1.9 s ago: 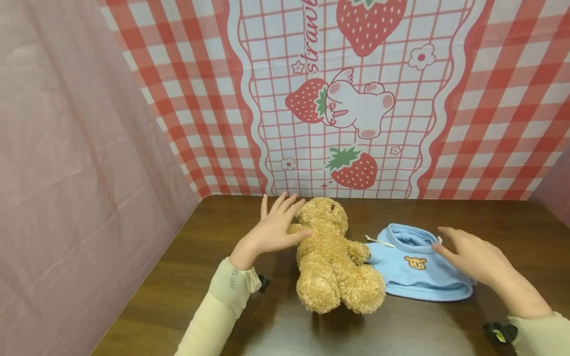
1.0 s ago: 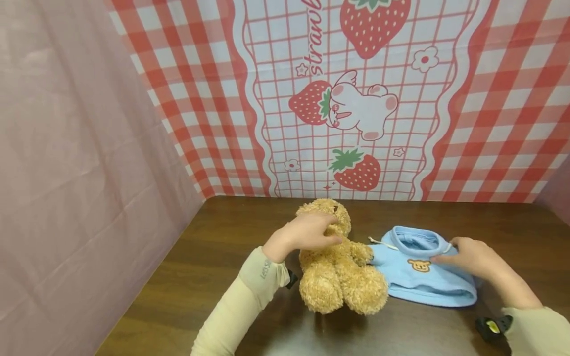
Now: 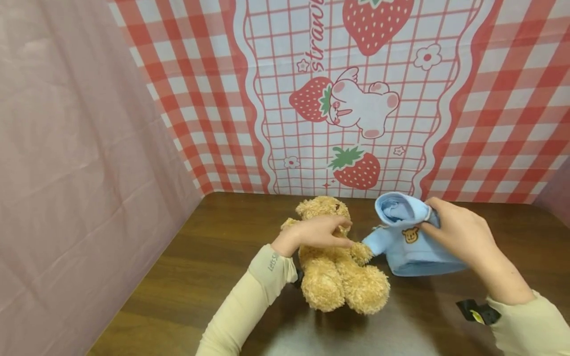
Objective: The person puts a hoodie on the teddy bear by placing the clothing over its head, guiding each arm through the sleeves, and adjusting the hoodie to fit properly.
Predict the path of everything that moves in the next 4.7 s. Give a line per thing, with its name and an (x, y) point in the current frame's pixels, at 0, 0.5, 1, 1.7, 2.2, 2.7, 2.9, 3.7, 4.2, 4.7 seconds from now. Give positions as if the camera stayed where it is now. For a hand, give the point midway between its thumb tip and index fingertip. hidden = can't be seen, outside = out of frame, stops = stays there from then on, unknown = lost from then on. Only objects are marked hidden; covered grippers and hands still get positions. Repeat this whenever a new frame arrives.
tan teddy bear: (333, 255) (336, 257) (335, 260) (335, 260) (335, 260) (335, 260) (331, 258) (337, 265) (347, 273) (350, 278)
light blue toy hoodie: (413, 238) (392, 221) (369, 212) (345, 203) (338, 210) (335, 212) (333, 213) (337, 217) (349, 225) (350, 230)
left hand: (358, 233) (362, 222) (342, 204) (316, 182) (313, 187) (315, 200) (314, 205) (324, 209) (332, 219) (330, 223)
right hand: (426, 218) (411, 203) (393, 191) (378, 191) (367, 196) (358, 206) (354, 207) (358, 214) (369, 220) (380, 222)

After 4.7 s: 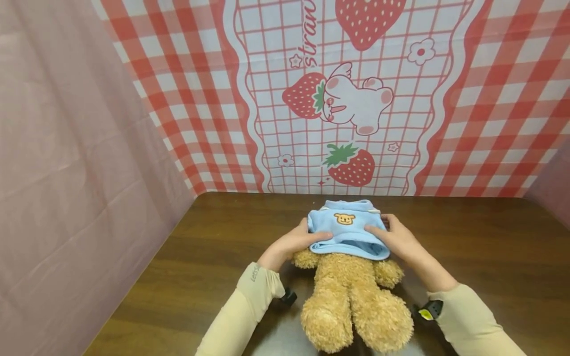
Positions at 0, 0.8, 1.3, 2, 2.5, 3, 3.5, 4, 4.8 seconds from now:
tan teddy bear: (347, 277) (354, 278) (354, 278) (354, 278) (354, 278) (354, 278) (362, 280) (357, 278) (352, 274)
light blue toy hoodie: (346, 227) (352, 230) (349, 224) (352, 208) (349, 187) (352, 198) (353, 204) stops
left hand: (326, 221) (338, 236) (330, 226) (328, 199) (330, 187) (342, 207) (347, 222) (342, 222) (341, 222)
right hand: (376, 219) (365, 230) (377, 219) (373, 193) (374, 185) (377, 204) (382, 231) (372, 233) (367, 232)

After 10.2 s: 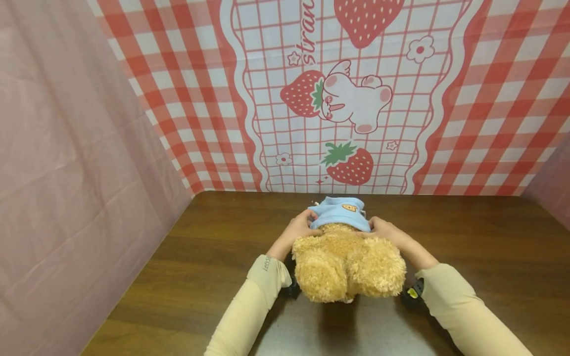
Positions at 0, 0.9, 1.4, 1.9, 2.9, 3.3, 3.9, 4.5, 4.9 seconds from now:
tan teddy bear: (343, 252) (347, 259) (344, 263) (346, 260) (342, 264) stops
left hand: (325, 226) (326, 225) (325, 226) (324, 226) (336, 219) (332, 223) (330, 224) (331, 222) (336, 220)

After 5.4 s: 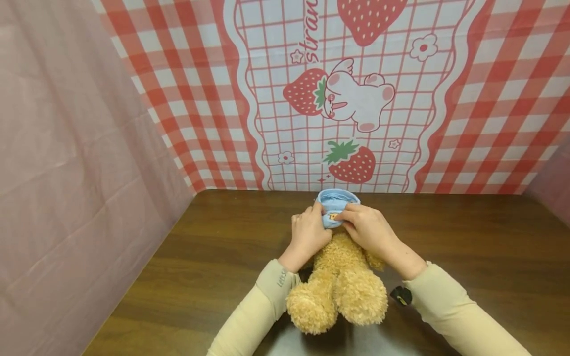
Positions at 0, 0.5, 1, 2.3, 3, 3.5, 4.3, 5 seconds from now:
tan teddy bear: (339, 262) (340, 266) (344, 266) (346, 266) (348, 274) (348, 277) (359, 258) (357, 269)
light blue toy hoodie: (336, 208) (339, 213) (344, 214) (345, 222) (348, 234) (344, 234) (342, 221) (342, 228)
left hand: (331, 221) (339, 212) (337, 222) (336, 218) (340, 223) (330, 219) (325, 237) (327, 215)
right hand: (342, 221) (342, 231) (350, 221) (355, 220) (353, 219) (347, 217) (354, 202) (354, 208)

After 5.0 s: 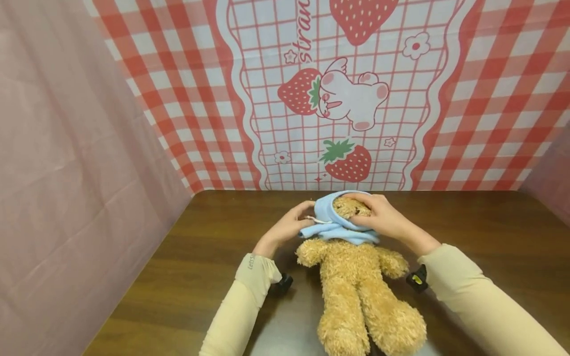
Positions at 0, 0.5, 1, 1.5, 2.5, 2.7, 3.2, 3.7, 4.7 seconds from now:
tan teddy bear: (353, 267) (348, 272) (349, 275) (347, 276) (352, 270) (347, 270) (355, 268) (350, 277) (346, 288)
light blue toy hoodie: (338, 226) (334, 229) (332, 231) (332, 231) (337, 223) (335, 224) (342, 226) (344, 243) (339, 257)
left hand: (323, 214) (325, 212) (322, 226) (324, 216) (320, 212) (320, 211) (324, 226) (333, 214) (340, 227)
right hand: (350, 206) (345, 210) (348, 210) (348, 211) (351, 205) (350, 205) (355, 204) (347, 215) (343, 233)

